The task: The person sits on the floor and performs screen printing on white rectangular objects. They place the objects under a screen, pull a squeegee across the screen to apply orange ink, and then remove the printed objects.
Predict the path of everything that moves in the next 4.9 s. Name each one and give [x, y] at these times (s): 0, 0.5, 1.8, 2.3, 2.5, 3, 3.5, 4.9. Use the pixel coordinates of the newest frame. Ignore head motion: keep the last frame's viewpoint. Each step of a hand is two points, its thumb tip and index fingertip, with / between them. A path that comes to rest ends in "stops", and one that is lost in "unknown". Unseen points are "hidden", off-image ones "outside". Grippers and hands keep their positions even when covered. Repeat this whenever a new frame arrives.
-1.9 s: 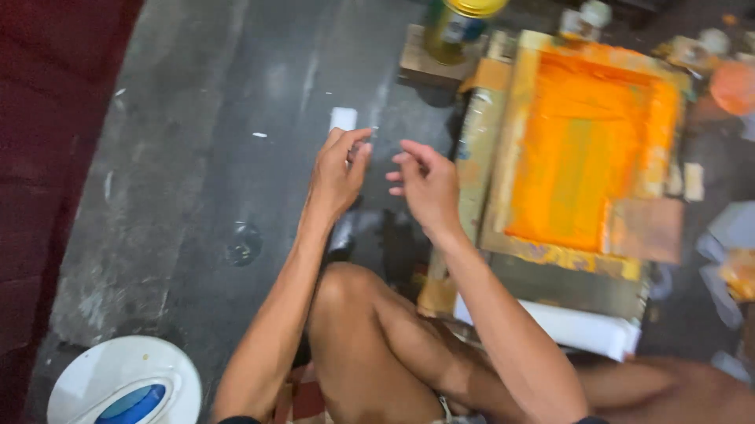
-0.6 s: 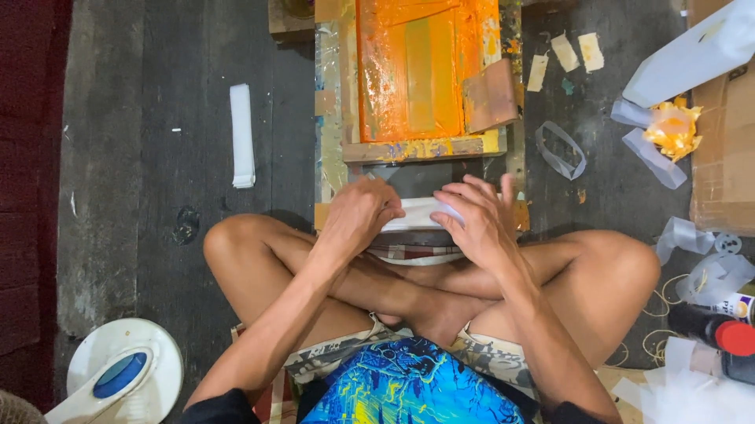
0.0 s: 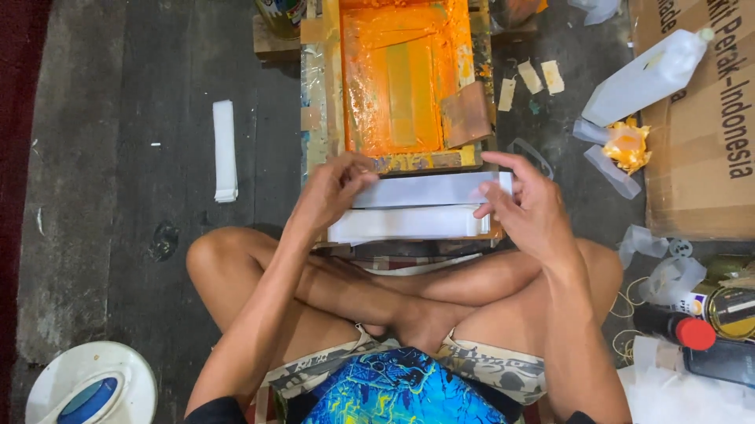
wooden printing screen with orange ink: [403, 78] [405, 82] outside outside outside outside outside [400, 71]
single translucent white strip: [427, 190] [432, 200] [401, 104] [398, 105] [399, 105] [398, 105] [398, 104] hidden
left hand: [374, 183]/[375, 171] [348, 172]/[329, 144] outside/[292, 7] outside/[296, 20] outside/[297, 18] outside/[296, 9] outside/[293, 9] [352, 175]/[327, 151]
right hand: [485, 190]/[482, 156] [497, 197]/[470, 196] [402, 181]/[403, 169] [406, 180]/[401, 169] [407, 184]/[401, 171] [408, 182]/[403, 170] [408, 183]/[404, 169] [417, 197]/[402, 196]

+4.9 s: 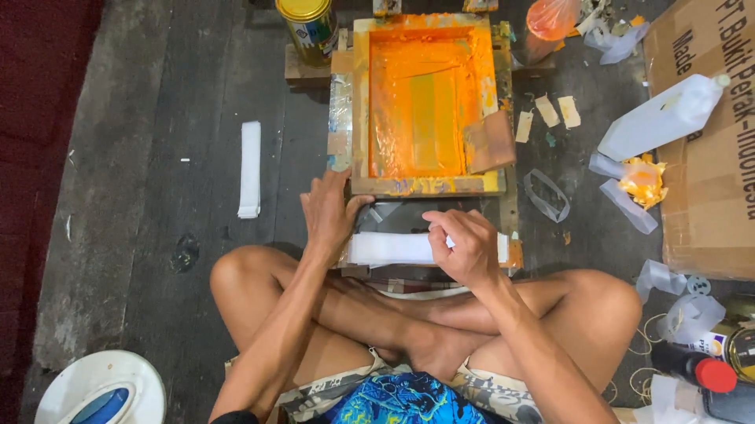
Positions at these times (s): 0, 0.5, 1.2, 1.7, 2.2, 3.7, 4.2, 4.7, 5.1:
wooden printing screen with orange ink: [427, 104] [430, 102] [431, 63] stops
wooden squeegee: [490, 143] [490, 147] [420, 77] [422, 127] [423, 151] [420, 94] [420, 162] [420, 94] [417, 113]
left hand: [373, 198]/[350, 173] [391, 158]/[354, 140] [407, 91]/[402, 61] [397, 136]/[403, 120] [400, 154]/[400, 156] [398, 97]/[401, 96] [395, 169]/[399, 159] [392, 96]/[399, 99] [398, 116]/[396, 116]
right hand: [437, 223]/[423, 221] [490, 165]/[529, 148] [435, 87]/[429, 72] [437, 131]/[433, 121] [444, 163]/[438, 146] [442, 104]/[435, 93] [436, 171]/[438, 164] [445, 107]/[440, 95] [436, 123]/[435, 110]

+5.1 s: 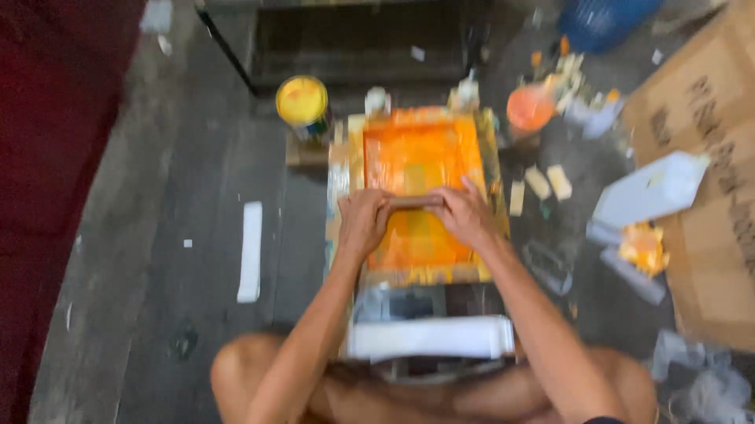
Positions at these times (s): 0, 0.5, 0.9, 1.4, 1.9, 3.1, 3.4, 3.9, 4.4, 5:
wooden squeegee: [412, 203] [421, 250] [411, 184] [420, 243] [415, 205] [416, 193] [413, 185] [420, 246] [412, 178] [422, 239]
left hand: [394, 205]/[393, 204] [396, 248]/[398, 247] [390, 185]/[393, 182] [397, 245]/[394, 241] [388, 208]/[392, 206] [392, 196]/[393, 199] [388, 187]/[391, 183] [395, 249]/[397, 240] [393, 181]/[396, 181] [394, 243]/[396, 235]
right hand: [431, 207]/[429, 196] [438, 253]/[436, 243] [431, 188]/[424, 179] [440, 246]/[436, 236] [437, 208]/[428, 196] [439, 199]/[431, 185] [432, 192]/[426, 181] [446, 247]/[436, 239] [432, 181]/[423, 173] [442, 244]/[439, 234]

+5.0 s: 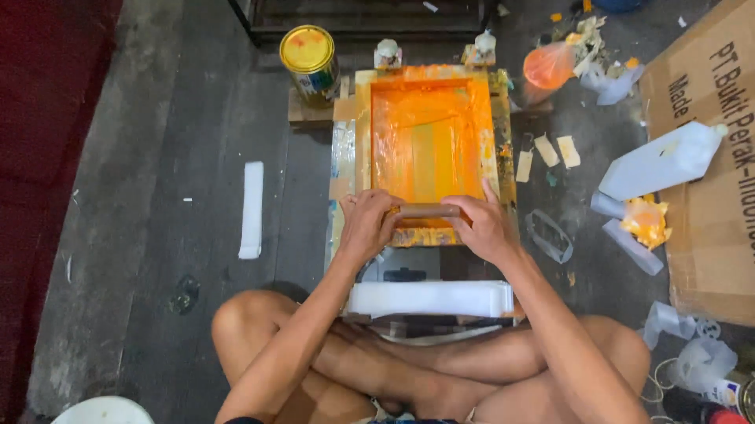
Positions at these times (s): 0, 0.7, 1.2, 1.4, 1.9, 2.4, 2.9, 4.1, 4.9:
wooden squeegee: [426, 211] [422, 148] [428, 211] [428, 212] [422, 143] [428, 210] [423, 156] [420, 149] [428, 214]
left hand: [398, 213]/[400, 205] [395, 150]/[397, 147] [399, 215]/[401, 208] [402, 213]/[403, 206] [398, 145]/[400, 144] [398, 210]/[402, 204] [400, 158]/[405, 154] [394, 152]/[398, 149] [400, 210]/[395, 209]
right hand: [445, 216]/[443, 206] [439, 155]/[435, 150] [451, 213]/[442, 202] [450, 215]/[443, 201] [444, 151]/[434, 142] [449, 214]/[445, 201] [447, 162]/[439, 147] [448, 156]/[437, 144] [449, 218]/[447, 206]

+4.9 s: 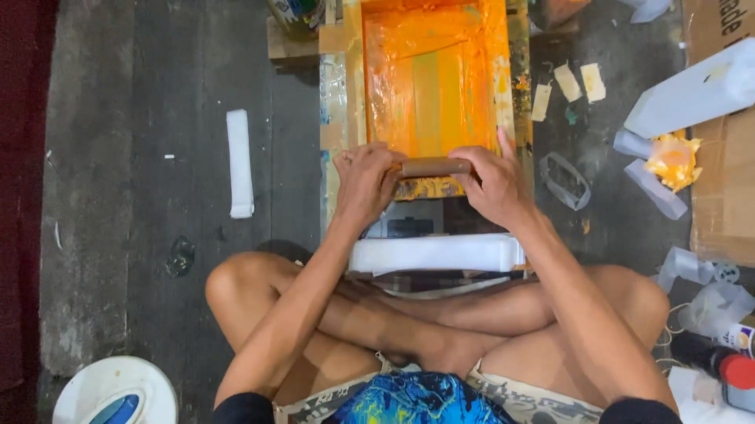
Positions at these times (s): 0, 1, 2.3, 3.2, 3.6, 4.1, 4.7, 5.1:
wooden squeegee: [432, 168] [430, 155] [434, 161] [425, 123] [431, 142] [423, 81] [429, 148] [428, 107]
left hand: [401, 166]/[395, 165] [399, 156]/[391, 159] [400, 162]/[406, 156] [395, 128]/[394, 131] [402, 147]/[401, 140] [393, 84]/[397, 77] [401, 155]/[400, 150] [402, 112]/[403, 105]
right hand: [454, 172]/[452, 159] [454, 158]/[450, 149] [461, 163]/[454, 155] [452, 127]/[443, 115] [455, 148]/[449, 133] [447, 86]/[440, 75] [446, 158]/[458, 147] [445, 119]/[449, 105]

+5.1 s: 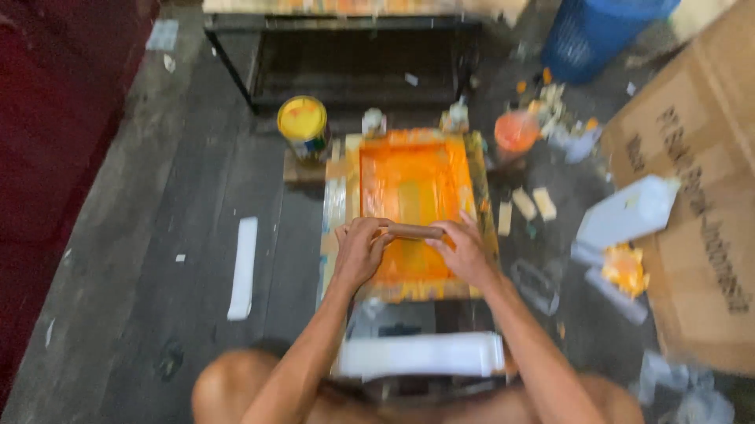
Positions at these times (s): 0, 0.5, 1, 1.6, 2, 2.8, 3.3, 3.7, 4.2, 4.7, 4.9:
wooden squeegee: [413, 232] [408, 207] [414, 268] [408, 208] [414, 265] [408, 208] [414, 266] [406, 210] [410, 240] [419, 262] [470, 230]
left hand: [392, 236]/[392, 231] [384, 209]/[386, 206] [388, 270]/[390, 261] [383, 211]/[388, 205] [387, 263]/[384, 268] [382, 211]/[387, 208] [389, 271]/[389, 262] [386, 211]/[388, 212] [386, 244]/[383, 241] [393, 264]/[395, 249] [391, 285]/[365, 234]
right hand: [427, 242]/[429, 230] [429, 213]/[427, 206] [430, 274]/[430, 261] [430, 215]/[425, 206] [431, 272]/[430, 260] [428, 213]/[422, 203] [439, 267]/[430, 259] [431, 215]/[422, 205] [433, 242]/[428, 231] [422, 269]/[430, 259] [470, 247]/[481, 264]

